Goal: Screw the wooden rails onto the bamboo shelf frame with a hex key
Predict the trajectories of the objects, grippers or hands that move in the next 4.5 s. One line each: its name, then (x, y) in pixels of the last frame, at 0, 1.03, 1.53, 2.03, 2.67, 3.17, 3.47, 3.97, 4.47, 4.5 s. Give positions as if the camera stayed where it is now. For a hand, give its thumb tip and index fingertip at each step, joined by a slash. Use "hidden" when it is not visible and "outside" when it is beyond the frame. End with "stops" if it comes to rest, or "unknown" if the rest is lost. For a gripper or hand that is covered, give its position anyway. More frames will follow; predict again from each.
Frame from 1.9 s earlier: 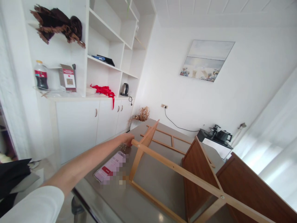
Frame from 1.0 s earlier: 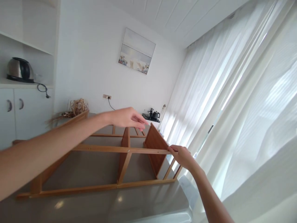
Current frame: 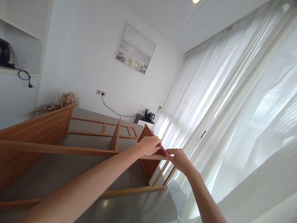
bamboo shelf panel: (149, 154) (150, 148) (152, 145) (152, 145) (151, 145) stops
small metal screw: (164, 151) hidden hidden hidden hidden hidden hidden hidden (176, 149) (176, 151)
left hand: (161, 147)/(160, 148) (172, 162)/(174, 162) (168, 168)/(172, 170) (169, 164)/(171, 165) (169, 165)/(171, 166) (172, 160)/(172, 160) (174, 158)/(167, 153) (176, 159)/(165, 150) stops
right hand: (165, 150)/(166, 160) (168, 153)/(172, 160) (170, 153)/(170, 158) (168, 151)/(168, 157) (167, 150)/(167, 155) (172, 156)/(174, 158) (170, 150)/(176, 156) (168, 151)/(174, 159) (177, 151)/(174, 151) (178, 152)/(175, 152)

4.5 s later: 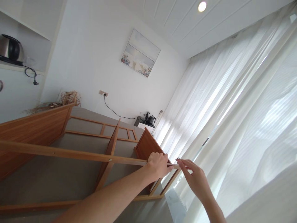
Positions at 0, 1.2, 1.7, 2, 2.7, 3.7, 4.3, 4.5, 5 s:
small metal screw: (177, 160) (173, 167) (176, 167) (176, 170) (171, 166) (171, 167) (172, 166) stops
left hand: (175, 167)/(166, 157) (172, 166)/(170, 166) (171, 168)/(169, 164) stops
right hand: (179, 162)/(175, 161) (174, 168)/(171, 169) (178, 168)/(176, 167) (178, 170)/(175, 172) (172, 168)/(172, 170) stops

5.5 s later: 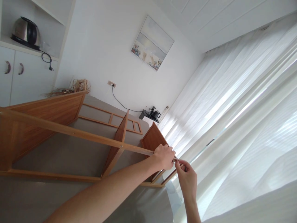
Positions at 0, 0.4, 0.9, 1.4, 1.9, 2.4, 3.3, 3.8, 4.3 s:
right hand: (176, 162)/(177, 164) (177, 162)/(177, 163) (176, 162)/(177, 164) (177, 164)/(178, 166) (178, 163)/(177, 164) (176, 162)/(176, 164) (179, 171)/(181, 172) (176, 162)/(177, 164) (178, 164)/(178, 166)

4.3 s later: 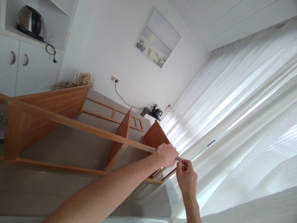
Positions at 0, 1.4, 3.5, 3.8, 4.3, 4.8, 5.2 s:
bamboo shelf panel: (156, 139) (156, 140) (158, 146) (157, 142) (157, 139) (154, 138) (152, 135)
left hand: (177, 160)/(177, 158) (176, 160)/(176, 158) (161, 180)/(160, 180) (160, 153)/(165, 145) (168, 155)/(175, 150) (165, 150)/(167, 145) (162, 146)/(163, 145)

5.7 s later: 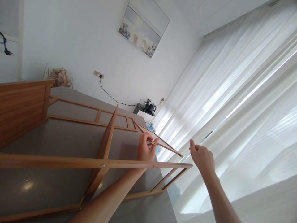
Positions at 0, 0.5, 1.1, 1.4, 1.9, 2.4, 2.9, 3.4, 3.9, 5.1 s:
bamboo shelf panel: (155, 140) (162, 135) (167, 134) (168, 133) (166, 140) (163, 145) (157, 143) (156, 144) (157, 145) (154, 144)
small metal screw: hidden hidden hidden hidden hidden hidden hidden hidden (190, 175) (180, 168)
left hand: (157, 139)/(153, 140) (150, 133)/(147, 135) (149, 132)/(147, 134) (145, 136)/(141, 136) (153, 155)/(156, 151) unknown
right hand: (190, 141)/(189, 153) (181, 137)/(186, 147) (185, 137)/(189, 139) (183, 129)/(189, 136) (175, 137)/(179, 145) (172, 142)/(177, 151) (170, 145)/(175, 153) (178, 143)/(177, 151) (194, 178)/(194, 172) (183, 173)/(182, 171)

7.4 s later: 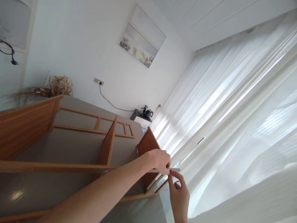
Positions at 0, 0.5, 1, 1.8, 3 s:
small metal screw: (169, 172) (170, 170) (170, 171) (171, 173) (172, 180)
left hand: (168, 172)/(167, 169) (169, 172)/(168, 171) (171, 172)/(172, 171) (171, 172)/(174, 173) (172, 171)/(173, 173)
right hand: (169, 173)/(170, 174) (171, 174)/(171, 174) (171, 175)/(170, 174) (173, 176)/(171, 175) (176, 184)/(173, 182)

